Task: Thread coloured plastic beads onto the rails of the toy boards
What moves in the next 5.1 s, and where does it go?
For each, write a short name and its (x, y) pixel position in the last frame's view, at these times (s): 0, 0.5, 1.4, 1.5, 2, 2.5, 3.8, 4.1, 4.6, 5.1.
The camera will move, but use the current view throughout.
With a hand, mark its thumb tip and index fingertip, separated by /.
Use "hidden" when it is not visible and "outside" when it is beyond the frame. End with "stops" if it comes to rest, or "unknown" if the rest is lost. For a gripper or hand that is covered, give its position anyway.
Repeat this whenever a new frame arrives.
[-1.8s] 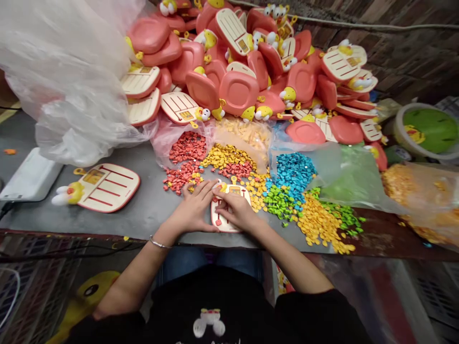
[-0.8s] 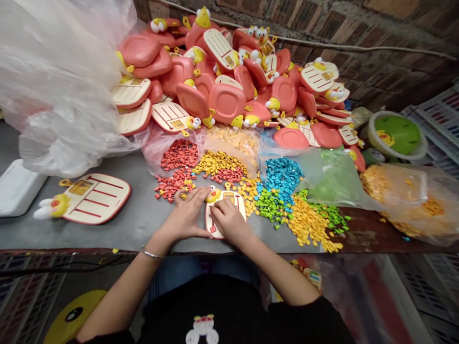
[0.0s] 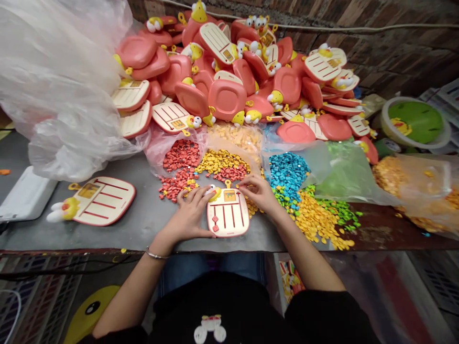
red plastic bead: (237, 186) (237, 194) (219, 216) stops
red plastic bead: hidden hidden hidden hidden hidden (237, 192) (217, 212) (217, 206) stops
left hand: (217, 236)/(216, 193) (217, 236)/(217, 197) (216, 238)/(217, 194) (216, 239)/(216, 194) (217, 238)/(216, 195) (217, 237)/(216, 195) (218, 237)/(219, 194) (216, 234)/(220, 199) (220, 230)/(224, 192) (220, 233)/(226, 196)
right hand: (239, 186)/(236, 187) (237, 197)/(235, 200) (232, 185)/(230, 184) (230, 184)/(228, 185) (238, 193)/(233, 193) (238, 197)/(233, 197) (218, 212)/(215, 208) (269, 174)/(265, 175) (236, 161)/(231, 163) (244, 187)/(240, 186)

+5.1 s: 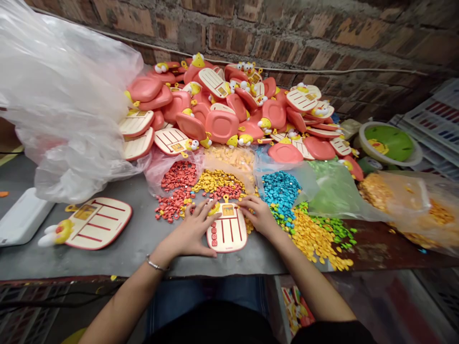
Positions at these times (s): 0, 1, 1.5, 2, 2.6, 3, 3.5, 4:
yellow plastic bead: (236, 205) (222, 240) stops
yellow plastic bead: hidden hidden (234, 205) (233, 208) (220, 225) (221, 232) stops
right hand: (239, 206)/(235, 205) (233, 190)/(228, 190) (238, 208)/(231, 206) (237, 214)/(231, 210) (221, 229)/(217, 218) (228, 182)/(225, 182) (224, 183)/(222, 184) (222, 184)/(221, 183)

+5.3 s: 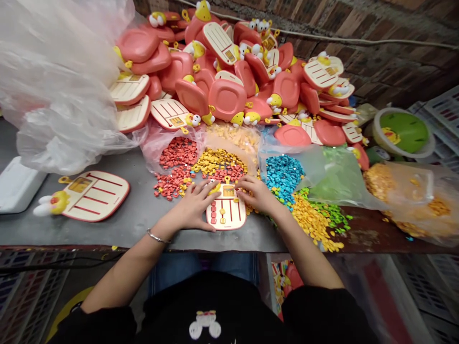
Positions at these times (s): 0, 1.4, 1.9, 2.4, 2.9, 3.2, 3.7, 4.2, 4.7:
yellow plastic bead: hidden (234, 191) (234, 191) (220, 201) (221, 207) stops
yellow plastic bead: hidden hidden hidden hidden hidden hidden (236, 194) (229, 194) (224, 197)
right hand: (237, 191)/(234, 192) (236, 195)/(232, 184) (237, 193)/(233, 184) (220, 204)/(215, 192) (236, 181)/(234, 181) (236, 184)/(233, 185) (236, 195)/(235, 199) (229, 194)/(229, 196) (224, 196)/(225, 195)

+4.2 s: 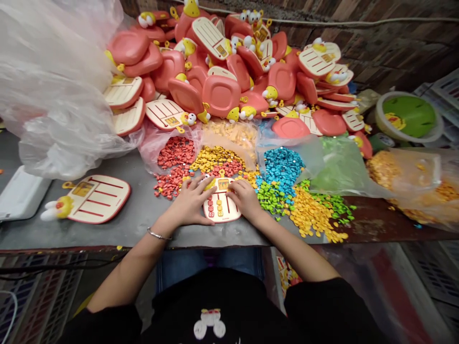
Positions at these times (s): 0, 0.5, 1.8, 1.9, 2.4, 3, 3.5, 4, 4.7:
yellow plastic bead: (228, 190) (223, 193) (221, 199) stops
right hand: (227, 191)/(228, 192) (222, 193)/(223, 191) (273, 164)/(268, 163) (272, 163)/(267, 161) (234, 185)/(231, 188) (236, 195)/(232, 194) (235, 191)/(233, 191) (233, 192)/(232, 189) (228, 200)/(227, 197)

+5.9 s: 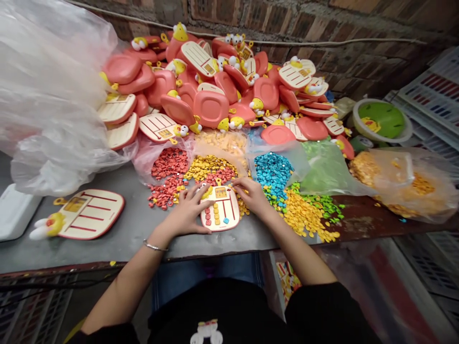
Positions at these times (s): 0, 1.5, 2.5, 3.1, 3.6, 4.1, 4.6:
blue plastic bead: (234, 185) (225, 215) stops
blue plastic bead: hidden hidden (230, 199) (225, 199) (224, 210) stops
right hand: (235, 188)/(231, 187) (248, 186)/(246, 187) (231, 200)/(229, 203) (228, 200)/(223, 200) (227, 208)/(223, 208) (249, 180)/(244, 181) (228, 190)/(226, 191)

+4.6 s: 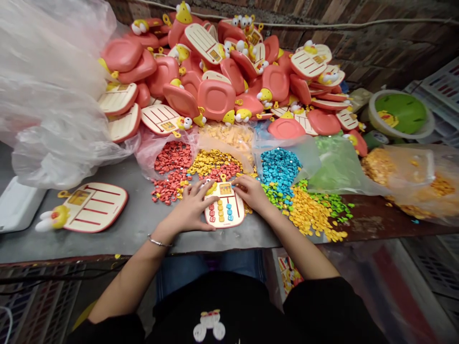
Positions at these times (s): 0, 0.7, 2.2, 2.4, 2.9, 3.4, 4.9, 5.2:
blue plastic bead: (233, 185) (227, 199) stops
green plastic bead: hidden hidden hidden hidden hidden (231, 185) (237, 205) (237, 205)
right hand: (232, 187)/(230, 187) (227, 197)/(227, 196) (252, 195)/(250, 197) (251, 194)/(248, 194) (257, 189)/(252, 188) (232, 186)/(229, 189) (255, 203)/(252, 205) (257, 201)/(254, 203)

